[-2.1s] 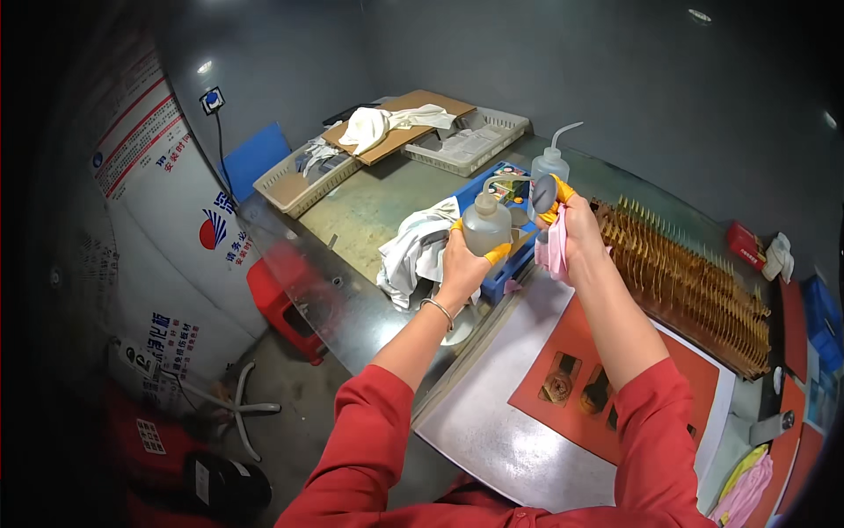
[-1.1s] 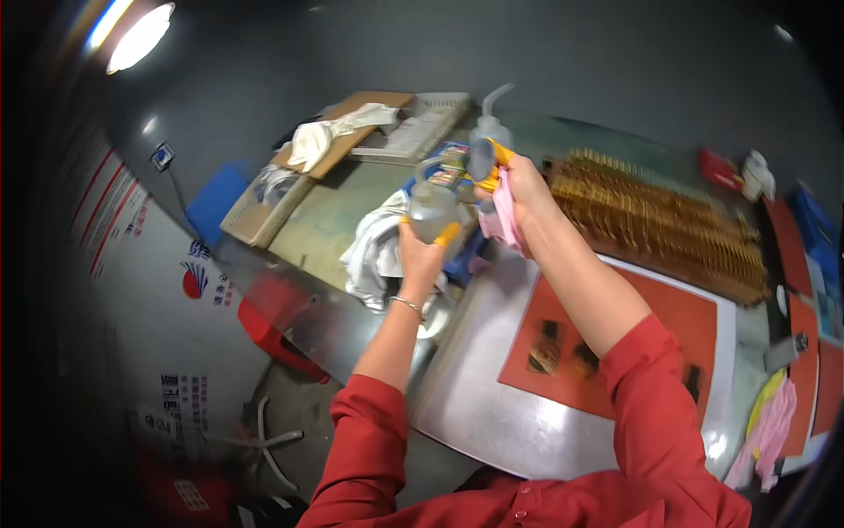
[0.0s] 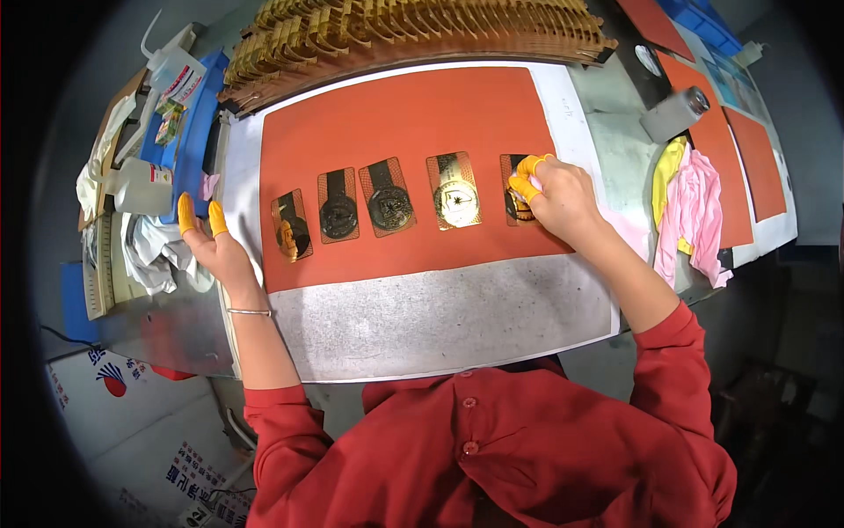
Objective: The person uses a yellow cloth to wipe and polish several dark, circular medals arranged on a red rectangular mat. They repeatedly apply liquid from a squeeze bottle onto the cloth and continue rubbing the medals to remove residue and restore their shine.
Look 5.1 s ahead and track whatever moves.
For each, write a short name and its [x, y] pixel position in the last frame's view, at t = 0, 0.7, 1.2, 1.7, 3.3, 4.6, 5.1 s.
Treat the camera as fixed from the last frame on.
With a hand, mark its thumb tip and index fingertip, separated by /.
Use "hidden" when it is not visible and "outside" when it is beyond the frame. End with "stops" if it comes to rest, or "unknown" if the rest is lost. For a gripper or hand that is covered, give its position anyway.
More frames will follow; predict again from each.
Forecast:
pink polishing cloth: [535, 182] [617, 258] [607, 227] [627, 252] [624, 198] [624, 202] [554, 189]
left hand: [213, 205]/[189, 196] [231, 201]/[211, 184] stops
right hand: [519, 180]/[526, 174] [528, 213]/[529, 206] [516, 185]/[528, 184] [517, 198]/[524, 198] [531, 178]/[531, 174] [534, 189]/[534, 185] [548, 184]/[551, 183]

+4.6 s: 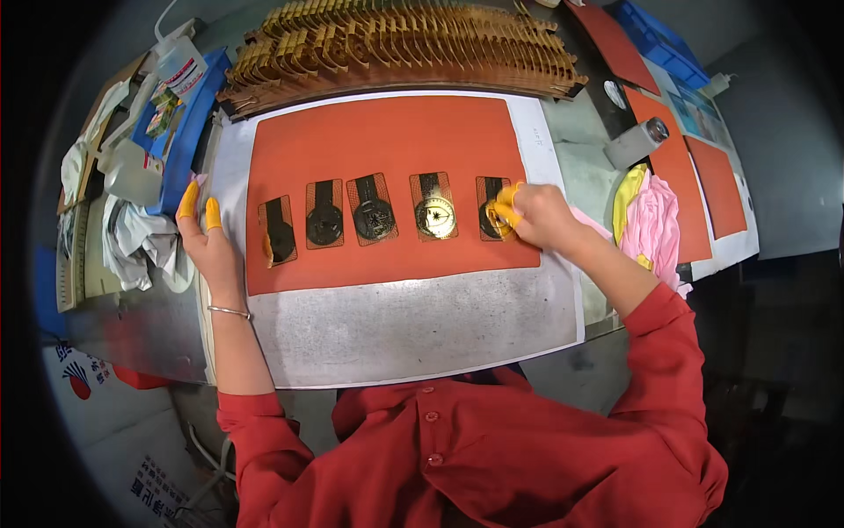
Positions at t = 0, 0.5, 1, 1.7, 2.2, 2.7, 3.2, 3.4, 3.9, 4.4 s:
pink polishing cloth: [587, 222] [522, 211] hidden hidden hidden hidden hidden hidden hidden [534, 252]
right hand: [504, 210]/[503, 207] [517, 206]/[519, 205] [497, 179]/[501, 177] [499, 183]/[502, 178] [503, 185]/[506, 181] [495, 181]/[498, 177] [511, 195]/[514, 190] [508, 197]/[508, 193] [502, 192]/[505, 188] [526, 249]/[529, 245]

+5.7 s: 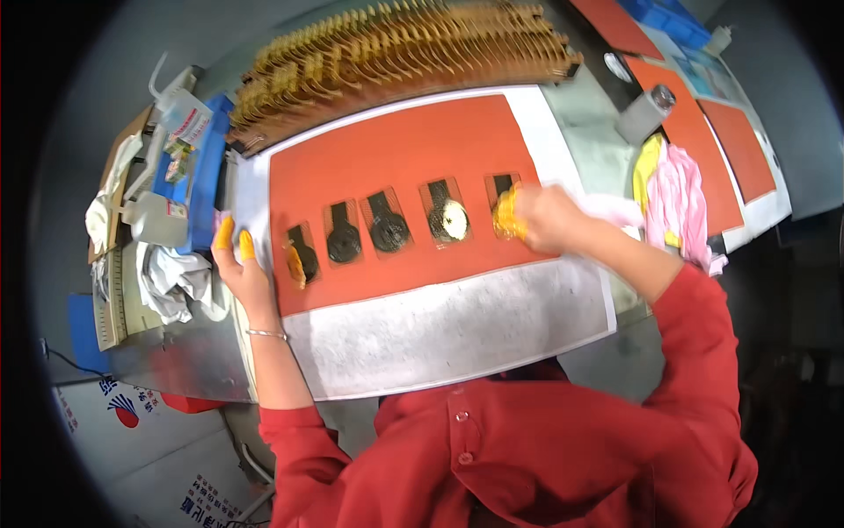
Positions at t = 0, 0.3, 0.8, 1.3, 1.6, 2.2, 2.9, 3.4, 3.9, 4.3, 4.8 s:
pink polishing cloth: [604, 209] [600, 202] [617, 213] [540, 183] [530, 196] [576, 215] [552, 165] [566, 190] [579, 216] hidden hidden
left hand: [246, 233]/[233, 218] [251, 230]/[238, 214] [251, 230]/[238, 212] [262, 230]/[247, 211] [258, 231]/[242, 213] [269, 230]/[255, 211] [268, 229]/[255, 210] [273, 226]/[260, 208] stops
right hand: [512, 224]/[512, 220] [497, 214]/[504, 209] [524, 206]/[530, 200] [453, 200]/[463, 195] [440, 226]/[441, 220] [491, 237]/[492, 230] [456, 182]/[460, 177] [482, 204]/[492, 202] [485, 211]/[493, 210] [483, 197]/[491, 195] [486, 212]/[490, 208]

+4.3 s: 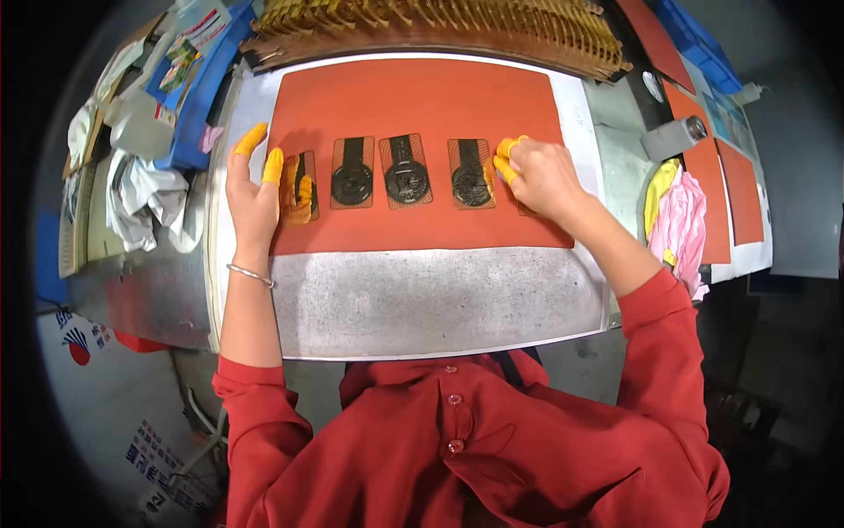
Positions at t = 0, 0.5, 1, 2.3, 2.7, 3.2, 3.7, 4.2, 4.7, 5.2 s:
pink polishing cloth: hidden hidden hidden [594, 236] [621, 208] [621, 186] [632, 200] [594, 163] [574, 151] [554, 173]
left hand: [273, 156]/[261, 132] [273, 153]/[262, 129] [269, 156]/[258, 133] [454, 227]/[444, 176] [253, 238]/[236, 212] [262, 234]/[249, 212] [261, 233]/[251, 210] [272, 237]/[260, 212] stops
right hand: [505, 171]/[513, 170] [504, 186]/[508, 183] [501, 200]/[511, 203] [537, 174]/[542, 171] [519, 190]/[524, 185] [535, 190]/[536, 183] [540, 190]/[545, 182] [491, 162]/[495, 159] [476, 150]/[480, 145] [463, 212]/[463, 208]

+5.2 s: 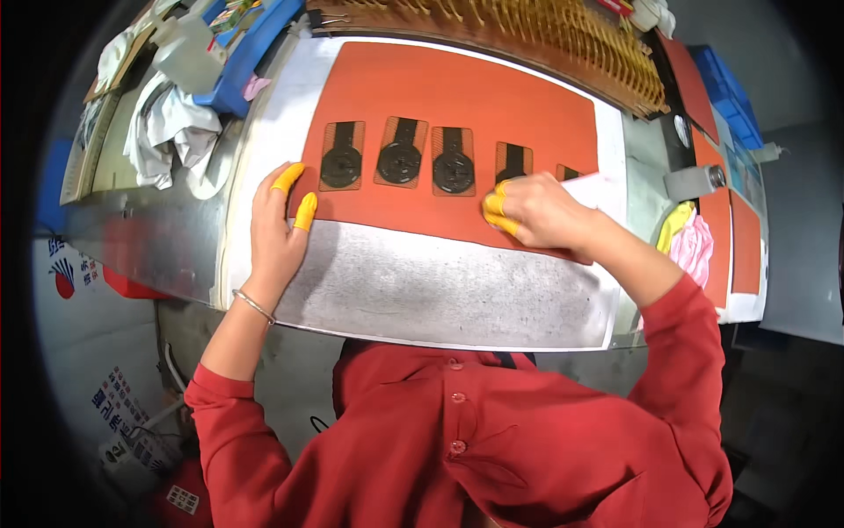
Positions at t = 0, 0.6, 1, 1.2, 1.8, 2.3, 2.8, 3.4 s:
pink polishing cloth: [591, 193] [571, 173] [558, 178] [580, 236] [592, 268] [599, 271] stops
left hand: [309, 197]/[300, 169] [310, 202]/[304, 169] [302, 205]/[303, 169] [298, 205]/[300, 170] [295, 210]/[299, 172] [287, 203]/[294, 169] stops
right hand: [499, 212]/[500, 208] [467, 176]/[470, 168] [455, 197]/[467, 191] [505, 267]/[505, 256] [522, 261]/[531, 252] [521, 270]/[531, 259] stops

